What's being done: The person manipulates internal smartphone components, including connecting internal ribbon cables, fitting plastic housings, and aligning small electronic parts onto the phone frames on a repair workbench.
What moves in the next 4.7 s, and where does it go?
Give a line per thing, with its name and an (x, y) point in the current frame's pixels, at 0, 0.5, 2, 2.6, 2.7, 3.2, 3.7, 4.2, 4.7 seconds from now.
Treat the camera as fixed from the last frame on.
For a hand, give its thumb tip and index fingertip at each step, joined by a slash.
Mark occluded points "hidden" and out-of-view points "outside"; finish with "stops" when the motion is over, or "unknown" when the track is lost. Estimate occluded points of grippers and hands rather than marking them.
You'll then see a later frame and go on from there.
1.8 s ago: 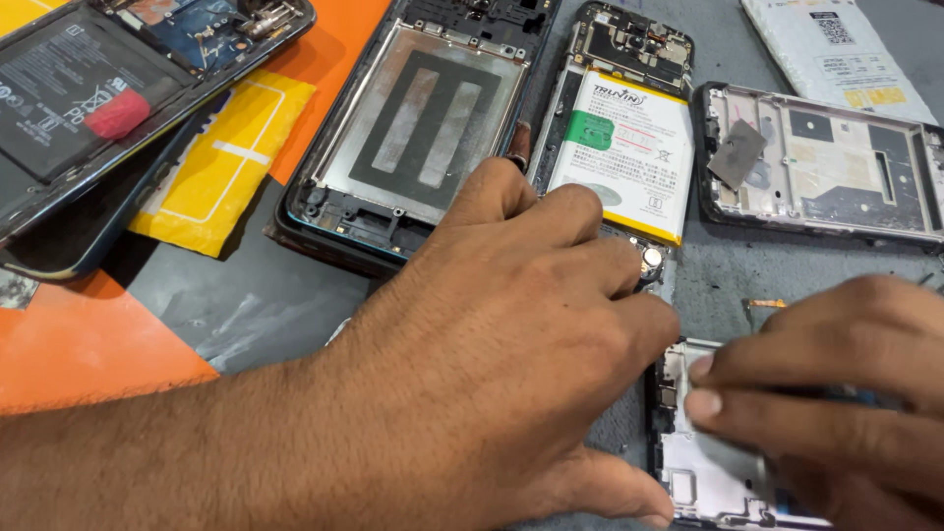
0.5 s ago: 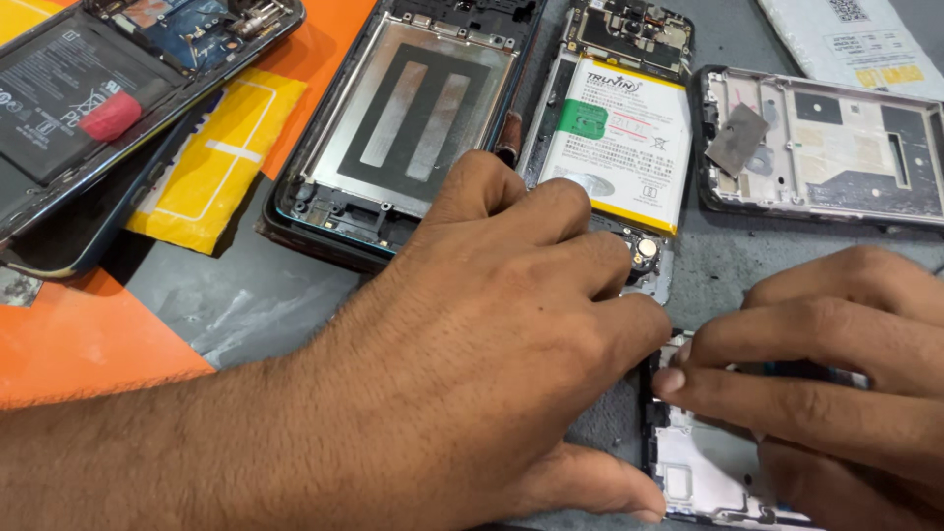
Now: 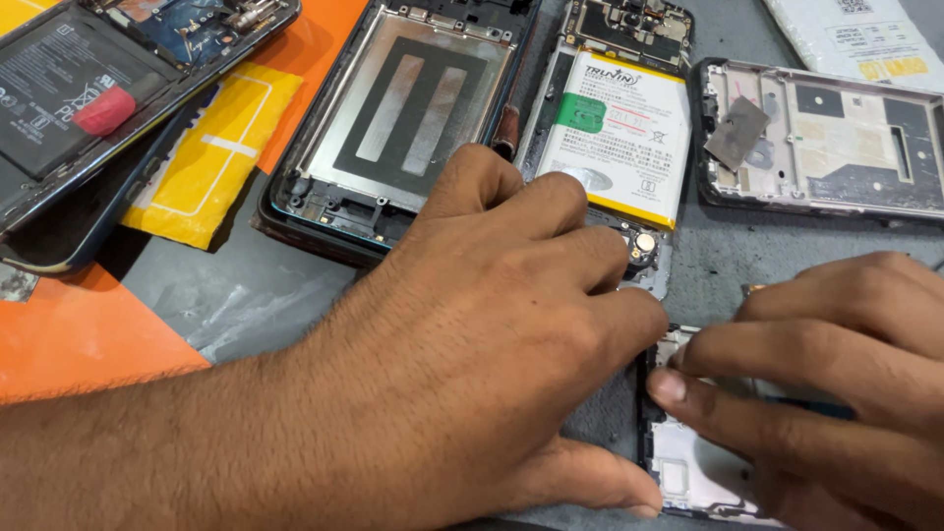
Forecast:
left hand: (637, 525)/(600, 347) outside/(615, 344) (657, 523)/(651, 324) (577, 326)/(619, 296) (600, 341)/(627, 314) (601, 332)/(644, 316) (607, 313)/(647, 308) (493, 315)/(539, 301) (517, 324)/(563, 320)
right hand: (708, 468)/(667, 389) (773, 405)/(685, 374) outside outside outside outside outside outside outside

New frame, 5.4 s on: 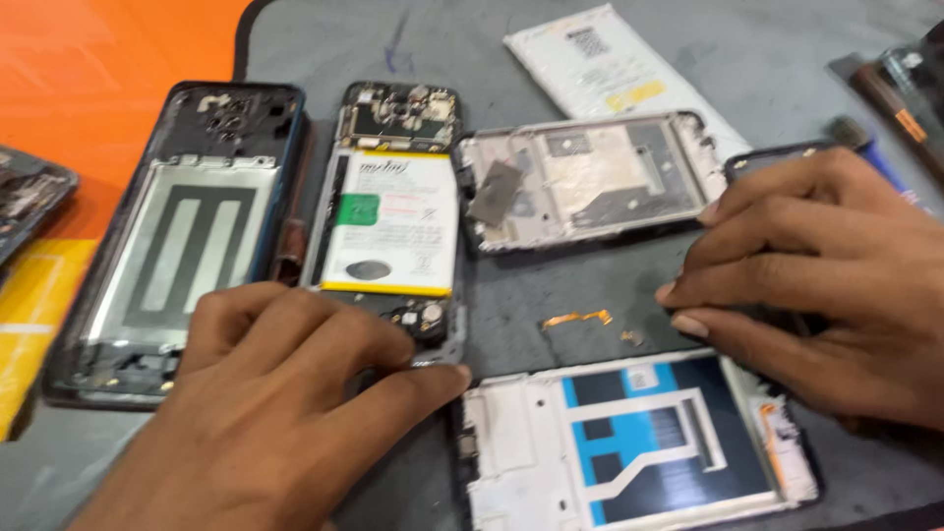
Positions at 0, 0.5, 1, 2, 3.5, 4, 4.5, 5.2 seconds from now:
left hand: (393, 455)/(432, 379) (435, 453)/(443, 377) (420, 451)/(434, 388) (411, 432)/(430, 388) unknown
right hand: (679, 336)/(672, 301) (763, 253)/(766, 232) (768, 377)/(739, 330) (762, 376)/(741, 344) outside outside outside outside

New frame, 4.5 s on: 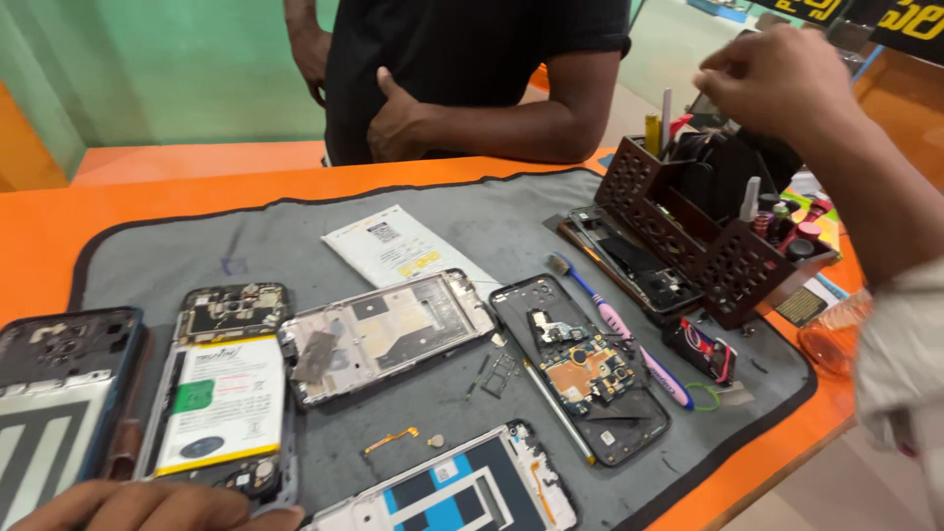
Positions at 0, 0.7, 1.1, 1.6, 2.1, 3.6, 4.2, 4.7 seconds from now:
metal tweezers: hidden hidden (839, 315) (663, 419) (629, 458) (626, 468) (634, 459) (652, 428)
small black ring gasket: (521, 431) (521, 431) (521, 431) (521, 431) (521, 431) (521, 431) (530, 428) (553, 446)
left hand: outside/(288, 527) outside/(279, 530) outside/(261, 518) outside/(276, 527) outside outside outside outside/(293, 511)
right hand: (704, 82)/(715, 65) (758, 192)/(761, 205) (876, 281)/(861, 296) (657, 460)/(636, 419) (625, 469)/(608, 436) (608, 478)/(585, 446) (624, 467)/(609, 435) (666, 424)/(643, 410)

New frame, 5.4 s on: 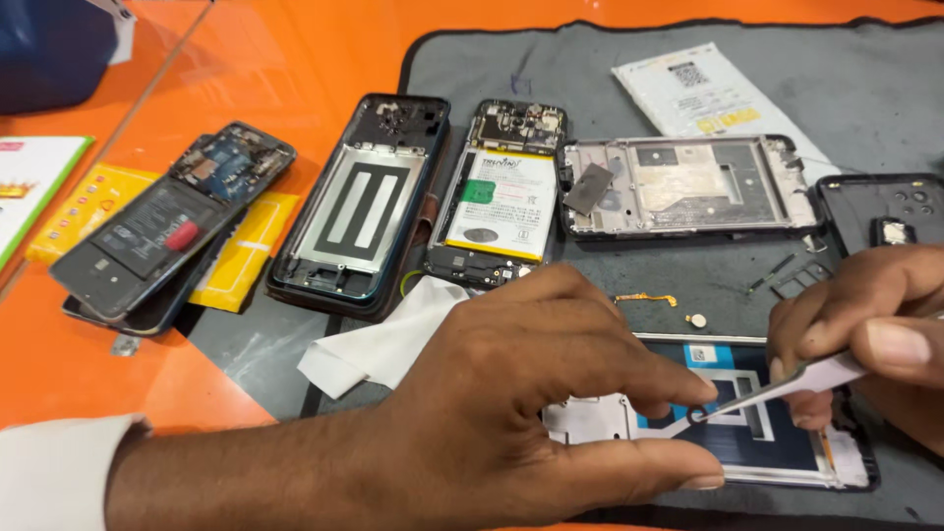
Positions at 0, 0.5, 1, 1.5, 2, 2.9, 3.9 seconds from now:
metal tweezers: (819, 378) (800, 371) (828, 356) (813, 379) (801, 376) (792, 378) hidden
small black ring gasket: (696, 416) (679, 400) (652, 363) (661, 371) (653, 373) (650, 371) hidden
left hand: (689, 490)/(697, 399) (686, 442)/(674, 374) (669, 412)/(659, 351) (682, 417)/(672, 363) (681, 420)/(665, 366) (671, 415)/(658, 367) (643, 379)/(641, 340)
right hand: (862, 335)/(819, 337) (867, 336)/(816, 343) (861, 352)/(803, 377) (842, 376)/(834, 348) (833, 368)/(835, 315) (827, 372)/(829, 339) (901, 229)/(925, 189)

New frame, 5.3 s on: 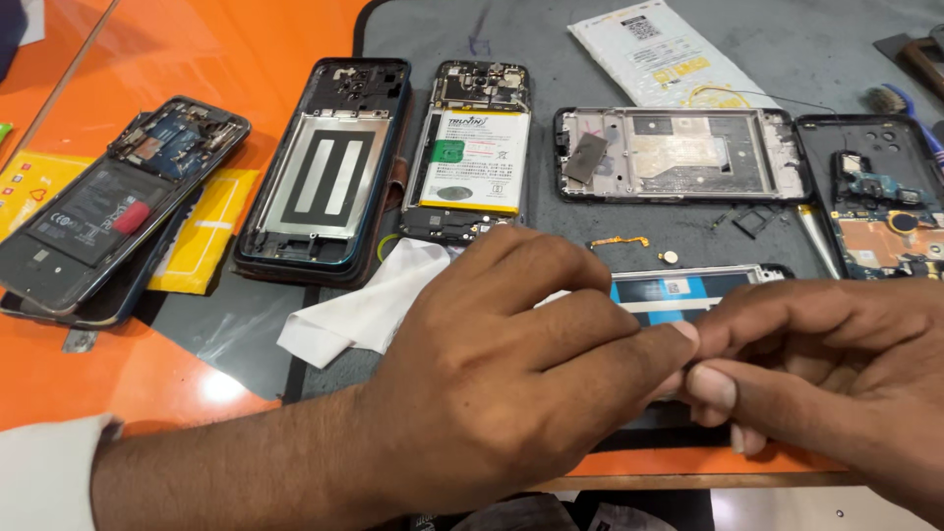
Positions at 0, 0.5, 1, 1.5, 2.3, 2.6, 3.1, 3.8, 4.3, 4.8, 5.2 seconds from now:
left hand: (651, 385)/(682, 333) (691, 389)/(673, 363) (680, 371)/(671, 342) (666, 367)/(693, 332) (683, 370)/(678, 346) (674, 374)/(673, 345) (658, 380)/(651, 364) (657, 383)/(648, 364) (656, 382)/(632, 371) (672, 375)/(665, 354) (683, 386)/(675, 360)
right hand: (711, 380)/(705, 353) (727, 352)/(718, 338) (716, 362)/(711, 337) (714, 368)/(699, 338) (708, 365)/(708, 336) (688, 371)/(713, 335) (681, 372)/(702, 362) (675, 371)/(702, 356) (680, 391)/(708, 367) (724, 371)/(746, 349) (702, 375)/(736, 349)

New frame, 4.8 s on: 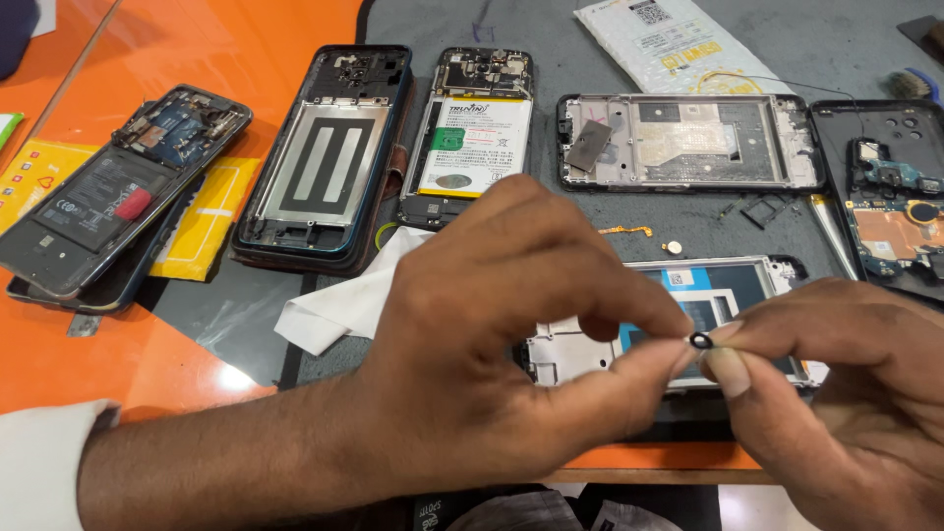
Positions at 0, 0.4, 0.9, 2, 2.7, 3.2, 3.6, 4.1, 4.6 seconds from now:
small black ring gasket: (701, 341) (697, 340) hidden (675, 352) (677, 344) (686, 347) (690, 361) stops
tiny blue backing film: hidden (698, 349) hidden (754, 323) hidden hidden hidden hidden hidden
left hand: (666, 359)/(658, 337) (678, 371)/(669, 344) (656, 358)/(656, 342) (659, 368)/(645, 354) (652, 351)/(660, 318) (657, 357)/(645, 328) (659, 361)/(633, 335) (654, 359)/(629, 340) (658, 364)/(634, 343)
right hand: (726, 361)/(748, 339) (703, 365)/(737, 338) (683, 365)/(709, 348) (777, 367)/(789, 342) (891, 371)/(878, 358) (896, 347)/(880, 310) (721, 403)/(709, 343) (743, 382)/(720, 347) (737, 363)/(724, 346)

